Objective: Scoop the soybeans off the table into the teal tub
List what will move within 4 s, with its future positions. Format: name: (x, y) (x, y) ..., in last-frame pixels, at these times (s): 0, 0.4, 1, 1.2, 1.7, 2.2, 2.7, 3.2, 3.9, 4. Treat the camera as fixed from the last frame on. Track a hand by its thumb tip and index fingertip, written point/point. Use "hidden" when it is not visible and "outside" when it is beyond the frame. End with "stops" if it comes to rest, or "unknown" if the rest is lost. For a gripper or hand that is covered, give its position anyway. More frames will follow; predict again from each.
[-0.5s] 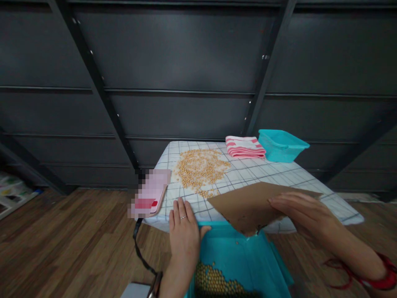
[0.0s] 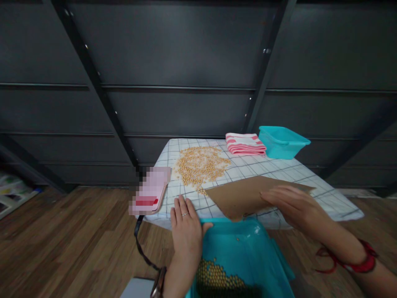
brown cardboard sheet: (251, 197) (259, 201) (264, 215) (269, 215) (272, 212) (261, 210) (254, 204) (257, 206) (254, 209) (258, 213)
right hand: (279, 199)/(261, 199) (295, 204)/(272, 202) (300, 223)/(278, 218) (311, 220)/(286, 215) (311, 220)/(288, 214) (293, 213)/(274, 211) (287, 204)/(271, 204) (292, 207)/(274, 207) (286, 209)/(270, 209) (293, 212)/(274, 212)

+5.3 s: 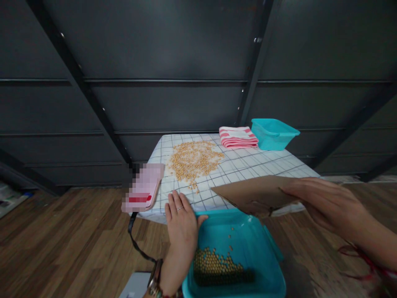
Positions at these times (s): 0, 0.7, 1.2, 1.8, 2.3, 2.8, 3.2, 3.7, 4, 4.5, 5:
brown cardboard sheet: hidden (238, 161) (235, 164) (239, 170) (243, 162) (247, 168) (252, 173) (255, 177) (258, 178) (271, 189) (271, 187)

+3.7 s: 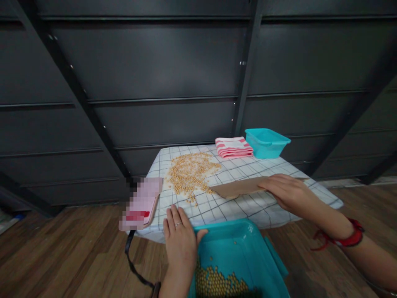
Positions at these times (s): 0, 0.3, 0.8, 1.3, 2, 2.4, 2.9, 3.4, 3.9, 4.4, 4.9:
brown cardboard sheet: (249, 187) (251, 188) (264, 199) (265, 197) (260, 200) (254, 196) (259, 211) (267, 205) (263, 212) (268, 238) (257, 205)
right hand: (273, 187)/(256, 189) (281, 190)/(261, 191) (299, 202)/(275, 199) (296, 200)/(276, 200) (291, 201)/(272, 202) (280, 197)/(264, 199) (292, 212)/(275, 211) (306, 206)/(283, 206) (301, 214)/(280, 215) (313, 237)/(288, 236) (287, 206)/(272, 207)

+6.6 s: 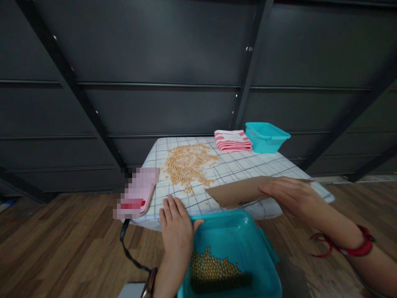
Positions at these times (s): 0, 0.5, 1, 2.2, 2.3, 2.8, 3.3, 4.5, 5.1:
brown cardboard sheet: (251, 190) (253, 213) (254, 205) (220, 167) (217, 166) (231, 169) (225, 167) (229, 168) (233, 171)
right hand: (278, 190)/(262, 193) (288, 211)/(267, 213) (286, 204)/(267, 207) (233, 169)/(223, 170) (230, 169)/(221, 169) (251, 167)/(238, 167) (242, 167)/(230, 166) (247, 167)/(235, 167) (254, 171)/(239, 171)

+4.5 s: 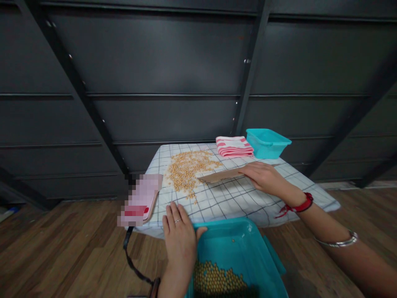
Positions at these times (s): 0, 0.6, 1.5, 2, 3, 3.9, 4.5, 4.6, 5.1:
brown cardboard sheet: (231, 175) (235, 177) (236, 181) (242, 188) (242, 192) (247, 199) (249, 198) (251, 199) (263, 226)
left hand: (200, 223)/(179, 205) (200, 223)/(179, 205) (200, 223)/(191, 202) stops
right hand: (249, 174)/(237, 174) (255, 177)/(241, 177) (257, 182)/(244, 182) (268, 186)/(252, 187) (269, 191)/(252, 192) (278, 196)/(259, 197) (281, 199)/(260, 200) (281, 200)/(261, 201) (305, 226)/(277, 229)

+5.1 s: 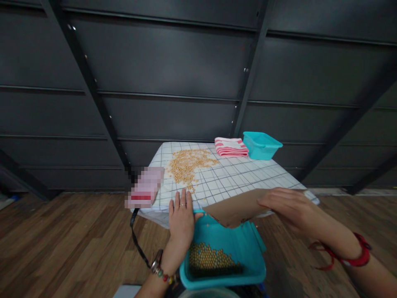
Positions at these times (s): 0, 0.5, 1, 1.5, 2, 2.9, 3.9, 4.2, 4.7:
brown cardboard sheet: (247, 206) (250, 202) (255, 204) (222, 168) (207, 164) (198, 163) (238, 194) (245, 197) (245, 200)
right hand: (278, 205)/(257, 207) (286, 202)/(265, 201) (288, 201)/(268, 202) (239, 170)/(229, 168) (222, 165)/(213, 163) (212, 164)/(202, 165) (263, 196)/(247, 189) (274, 203)/(259, 193) (277, 206)/(259, 195)

